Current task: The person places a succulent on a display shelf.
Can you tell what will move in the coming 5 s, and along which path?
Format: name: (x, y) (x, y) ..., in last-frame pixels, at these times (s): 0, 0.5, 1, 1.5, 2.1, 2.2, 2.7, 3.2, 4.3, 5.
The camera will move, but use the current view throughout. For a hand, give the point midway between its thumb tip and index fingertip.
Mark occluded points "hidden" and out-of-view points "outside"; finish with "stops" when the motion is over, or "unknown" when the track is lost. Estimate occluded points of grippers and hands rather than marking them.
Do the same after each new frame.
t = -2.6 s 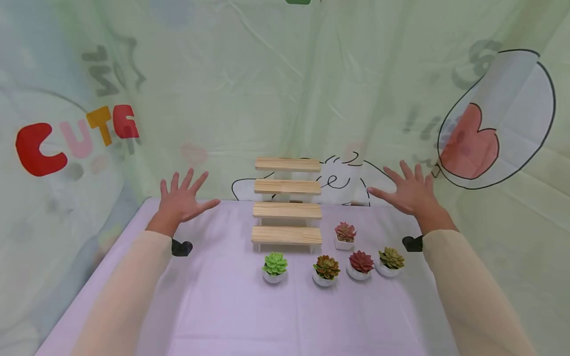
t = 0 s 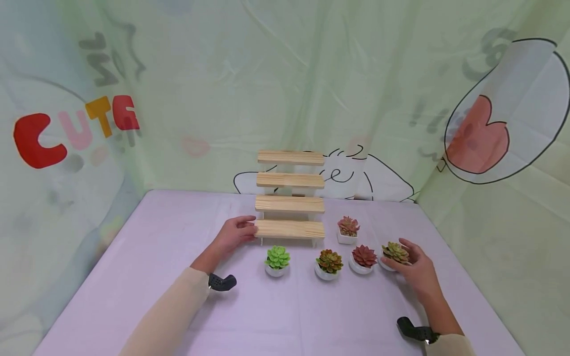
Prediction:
olive-green succulent in round white pot: (394, 257) (393, 257) (393, 258) (391, 253) (381, 234) (378, 231) (354, 218) (334, 206) (297, 181) (283, 160)
right hand: (404, 247) (402, 253) (402, 255) (400, 250) (393, 232) (390, 228) (366, 216) (345, 206) (310, 181) (295, 163)

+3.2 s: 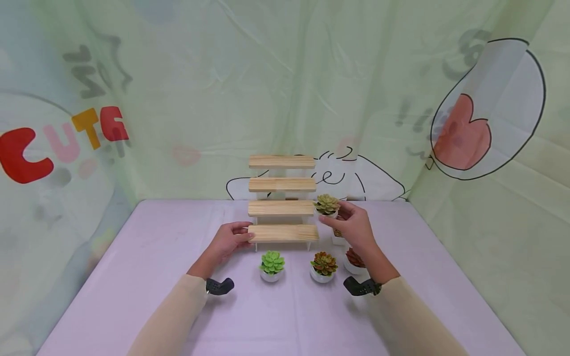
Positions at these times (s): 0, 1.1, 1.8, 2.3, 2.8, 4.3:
olive-green succulent in round white pot: (327, 208) (289, 184) (275, 164) (266, 157) (264, 152) (263, 151)
right hand: (337, 207) (302, 184) (286, 166) (278, 159) (276, 155) (288, 158)

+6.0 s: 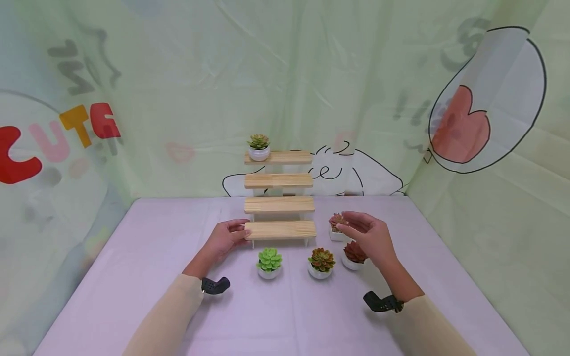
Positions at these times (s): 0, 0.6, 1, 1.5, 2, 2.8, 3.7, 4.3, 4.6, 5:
dark red succulent in round white pot: (354, 255) (354, 255) (355, 255) (356, 255) (356, 253) (346, 242) (332, 223) (322, 208) (318, 203) (313, 195)
right hand: (354, 218) (367, 240) (365, 249) (364, 253) (365, 250) (357, 239) (344, 222) (334, 206) (330, 201) (325, 195)

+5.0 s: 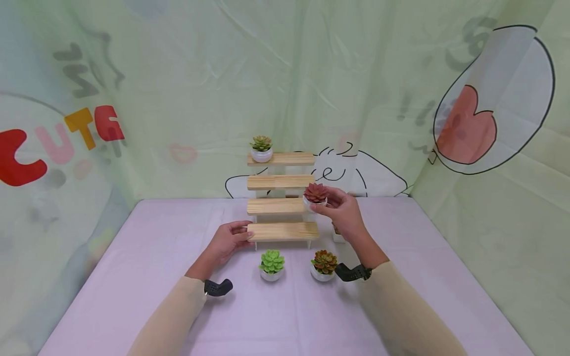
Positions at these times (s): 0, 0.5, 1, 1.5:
dark red succulent in round white pot: (315, 197) (309, 184) (306, 174) (302, 162)
right hand: (328, 196) (321, 184) (319, 174) (316, 163)

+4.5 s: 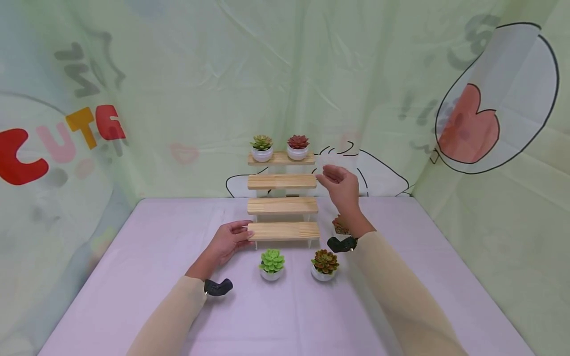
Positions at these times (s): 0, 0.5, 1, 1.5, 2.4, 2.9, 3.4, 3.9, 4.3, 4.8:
pink succulent in square white pot: (341, 227) (341, 227) (341, 227) (341, 227) (343, 228) (343, 227) (340, 226) (339, 220) (336, 214) (331, 203)
right hand: (333, 171) (344, 191) (354, 207) (361, 217) (357, 226) (357, 227) (356, 226) (354, 222) (352, 216) (346, 206)

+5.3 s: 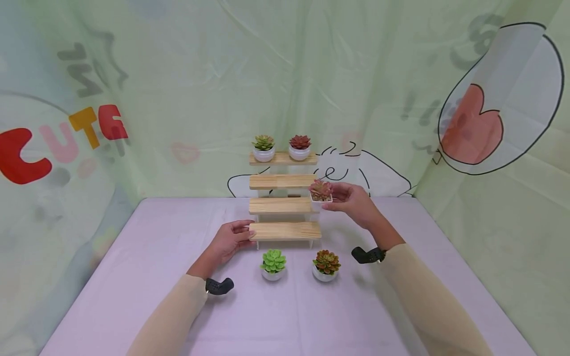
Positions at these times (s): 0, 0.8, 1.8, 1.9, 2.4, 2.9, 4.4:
pink succulent in square white pot: (321, 194) (291, 181) (267, 174) stops
right hand: (335, 195) (307, 182) (283, 174) (283, 173) (281, 172) (284, 173) (324, 214)

